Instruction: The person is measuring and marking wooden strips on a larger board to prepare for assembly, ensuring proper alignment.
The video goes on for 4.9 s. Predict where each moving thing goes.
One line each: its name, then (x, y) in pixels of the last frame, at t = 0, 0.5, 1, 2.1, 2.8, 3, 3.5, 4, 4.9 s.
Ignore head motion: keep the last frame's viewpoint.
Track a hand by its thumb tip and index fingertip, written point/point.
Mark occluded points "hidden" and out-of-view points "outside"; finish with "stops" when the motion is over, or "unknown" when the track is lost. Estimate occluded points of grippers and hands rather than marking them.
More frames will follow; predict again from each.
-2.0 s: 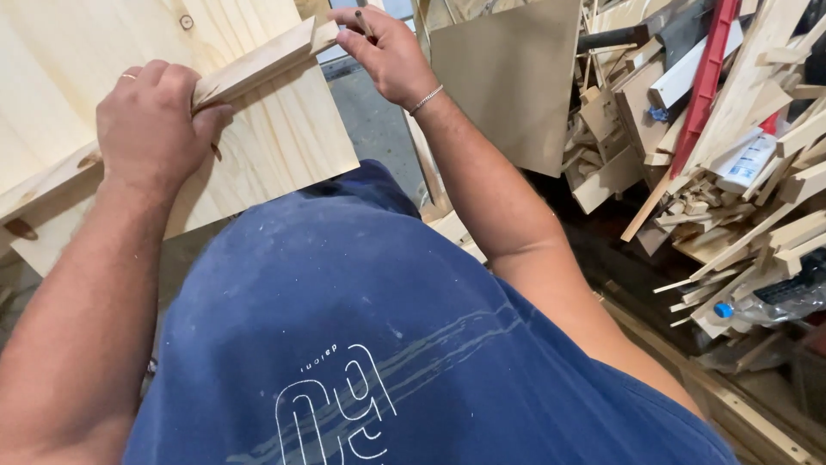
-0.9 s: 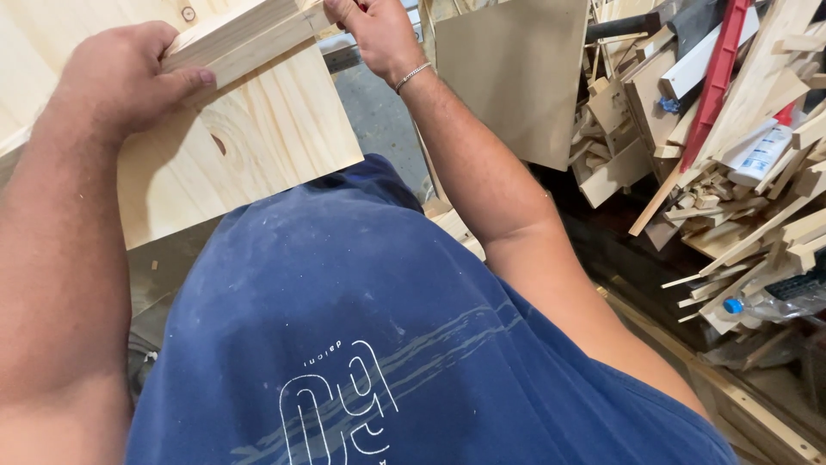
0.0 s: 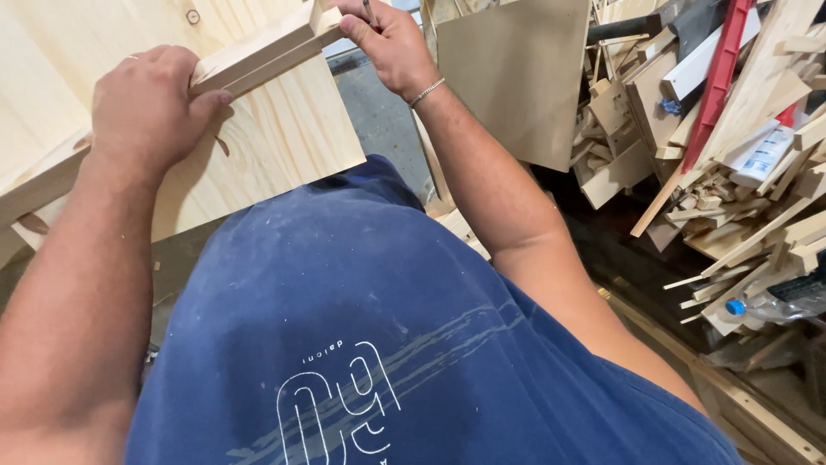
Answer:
long thin pine strip: (45, 191) (51, 188) (47, 189) outside (29, 203) (34, 200) (10, 198) stops
short pine strip with mitered end: (155, 103) (160, 114) (160, 118) (139, 135) (162, 124) (167, 122) (158, 121) stops
left hand: (224, 94)/(181, 96) (232, 107)/(202, 87) (230, 110)/(205, 93) (191, 126)/(170, 122) (265, 88)/(245, 69) (275, 81)/(253, 65) (282, 83)/(260, 63) stops
right hand: (344, 19)/(331, 6) (346, 24)/(337, 2) (329, 23)/(352, 40) (336, 14)/(333, 24) (330, 20)/(332, 32) (330, 19)/(332, 33) (330, 15)/(326, 16) stops

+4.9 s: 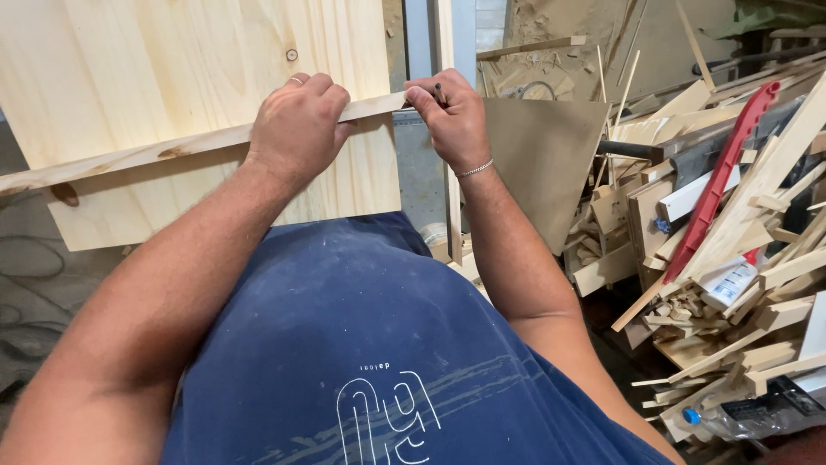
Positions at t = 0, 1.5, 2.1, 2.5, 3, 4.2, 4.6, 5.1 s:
red and wood-colored pencil: (440, 96) (422, 127) (426, 132) (427, 131) (429, 127) (426, 175) (454, 174) (432, 168)
long thin pine strip: (71, 174) (81, 173) (81, 173) (82, 173) (80, 173) (82, 169) (74, 172) (46, 174)
short pine strip with mitered end: (232, 136) (238, 137) (238, 137) (239, 137) (239, 137) (240, 136) (226, 137) (174, 141)
left hand: (351, 132)/(334, 110) (347, 132)/(335, 114) (349, 132)/(335, 114) (349, 130)/(336, 113) (349, 129)/(337, 112) (353, 128)/(340, 110) (317, 131)/(292, 112) (218, 147)/(191, 132)
right hand: (412, 89)/(404, 92) (419, 130)/(412, 125) (423, 128)/(414, 123) (422, 129)/(414, 122) (424, 124)/(419, 120) (411, 165)/(411, 181) (440, 161)/(441, 175) (419, 152)/(424, 169)

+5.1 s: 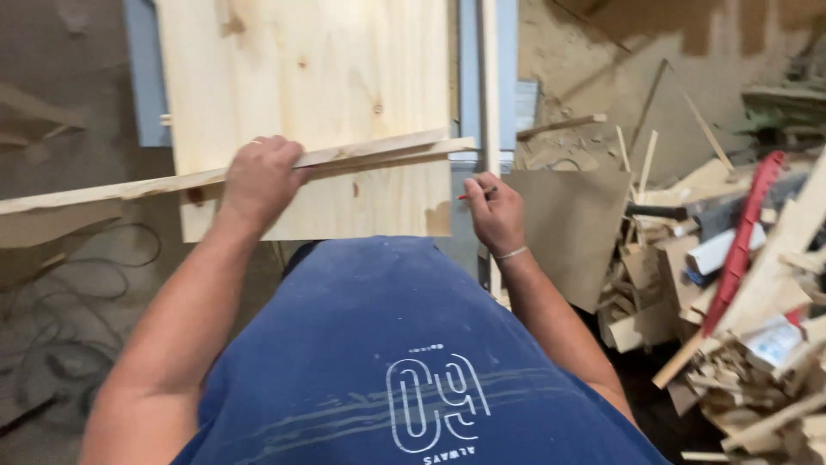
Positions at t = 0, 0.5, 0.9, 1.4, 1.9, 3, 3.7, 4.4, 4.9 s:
red and wood-colored pencil: (479, 194) (384, 192) (347, 206) (323, 226) (309, 224) (340, 204) (491, 215) (516, 179) (504, 170)
long thin pine strip: (181, 185) (133, 187) (133, 187) (133, 187) (133, 187) (100, 177) outside outside outside
short pine strip with mitered end: (284, 163) (314, 179) (293, 188) (276, 191) (259, 188) (312, 215) stops
short knotty pine strip with angled end: (227, 10) (227, 10) (227, 10) (227, 10) (227, 10) (227, 10) (227, 10) outside outside
left hand: (311, 172)/(295, 159) (310, 189)/(297, 179) (287, 203)/(276, 182) (280, 212)/(270, 194) (263, 219)/(248, 196) (175, 182)/(149, 173) (260, 87)/(239, 49) outside (233, 41)/(223, 32)
right hand: (469, 180)/(472, 195) (373, 190)/(372, 167) (329, 208)/(342, 187) (316, 234)/(325, 223) (305, 231)/(306, 218) (323, 206)/(346, 171) (479, 203)/(491, 196) (509, 168)/(513, 170) (493, 157)/(500, 151)

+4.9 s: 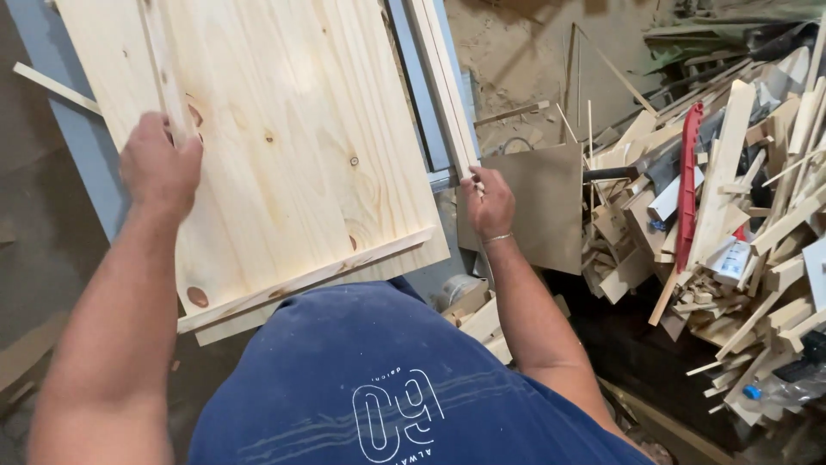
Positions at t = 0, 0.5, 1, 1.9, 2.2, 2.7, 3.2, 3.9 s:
red and wood-colored pencil: (479, 186) (416, 261) (404, 253) (423, 188) (422, 185) (422, 183) (426, 181) (425, 196)
long thin pine strip: (430, 45) (501, 178) stops
short pine strip with mitered end: (310, 278) (289, 286) (260, 279) (245, 234) (246, 241) (237, 245) (242, 240) (257, 236)
short knotty pine strip with angled end: (157, 52) (266, 234) (250, 244) (269, 243) (275, 241) (271, 243) (276, 238) hidden
left hand: (189, 141)/(175, 136) (140, 298)/(152, 272) (249, 297)/(236, 290) (252, 261)/(234, 239) (238, 257)/(236, 250) (236, 260)/(232, 248) (260, 246)/(256, 237) (362, 207)/(357, 199)
right hand: (466, 179)/(469, 168) (414, 255)/(407, 249) (386, 246)/(391, 239) (410, 194)/(408, 170) (418, 183)/(409, 175) (421, 180)/(408, 174) (417, 178)/(409, 170) (414, 186)/(417, 169)

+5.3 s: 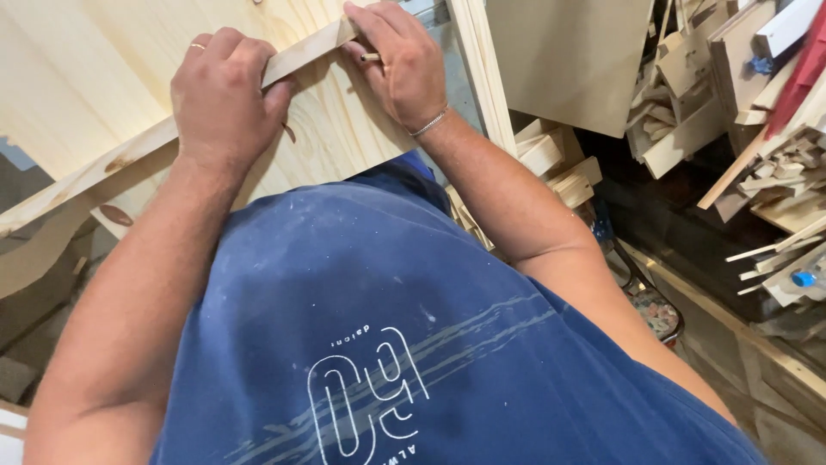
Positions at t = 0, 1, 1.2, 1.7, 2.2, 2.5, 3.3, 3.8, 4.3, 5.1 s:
red and wood-colored pencil: (368, 57) (374, 57) (406, 60) (382, 66) (375, 66) (376, 80) (353, 93) (328, 101) (194, 127) (203, 124)
short pine strip with mitered end: (168, 130) (150, 138) (152, 137) (175, 122) (178, 124) (176, 126) (165, 135) (144, 140) outside outside
short knotty pine strip with angled end: hidden hidden hidden hidden hidden hidden hidden (164, 143) (118, 155) (150, 145)
left hand: (280, 85)/(266, 69) (201, 142)/(158, 103) (291, 99)/(253, 50) (304, 72)/(277, 58) (296, 74)/(277, 61) (298, 73)/(276, 62) (309, 73)/(280, 51) (237, 117)/(197, 108) (30, 164)/outside outside
right hand: (343, 42)/(348, 7) (343, 50)/(356, 4) (386, 40)/(379, 20) (375, 69)/(367, 53) (364, 71)/(359, 40) (360, 74)/(344, 64) (343, 88)/(331, 95) (308, 91)/(318, 109) (192, 138)/(178, 116) (214, 122)/(181, 108)

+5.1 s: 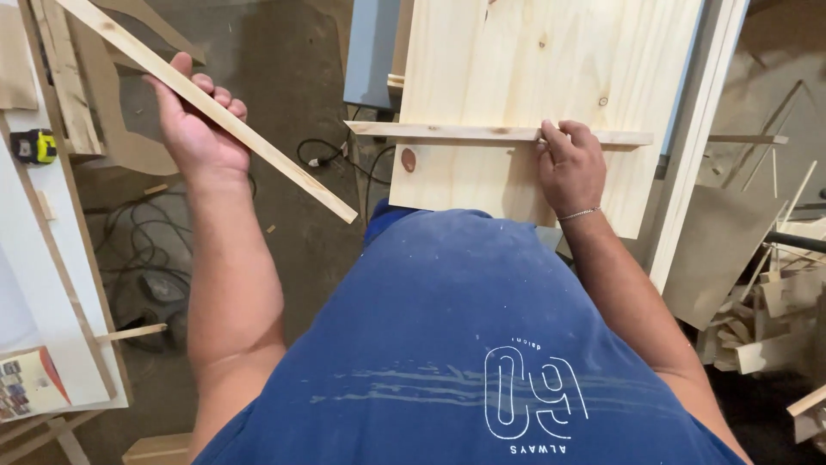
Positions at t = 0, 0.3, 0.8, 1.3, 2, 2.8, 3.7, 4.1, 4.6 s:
red and wood-colored pencil: (542, 141) (543, 144) (515, 178) (591, 183) (543, 143) (595, 134) (684, 174) (683, 170) (648, 158)
short pine strip with mitered end: (200, 99) (218, 99) (341, 122) (457, 172) (483, 163) (483, 163) hidden hidden hidden
short knotty pine strip with angled end: (497, 133) (496, 134) (503, 124) (503, 124) (487, 122) (664, 96) (560, 178) (578, 181) (567, 177)
left hand: (150, 76)/(188, 59) (165, 81)/(220, 66) (385, 122)/(398, 120) (338, 153)/(351, 160) (364, 109)/(357, 102) (506, 161)/(486, 145) (414, 179)/(412, 168) (421, 179)/(423, 168) (419, 181)/(422, 171)
right hand: (548, 144)/(544, 125) (548, 148)/(545, 127) (498, 188)/(508, 158) (587, 186)/(593, 172) (534, 155)/(545, 120) (572, 128)/(554, 116) (667, 169)/(664, 169) (668, 166)/(668, 164) (630, 172)/(647, 154)

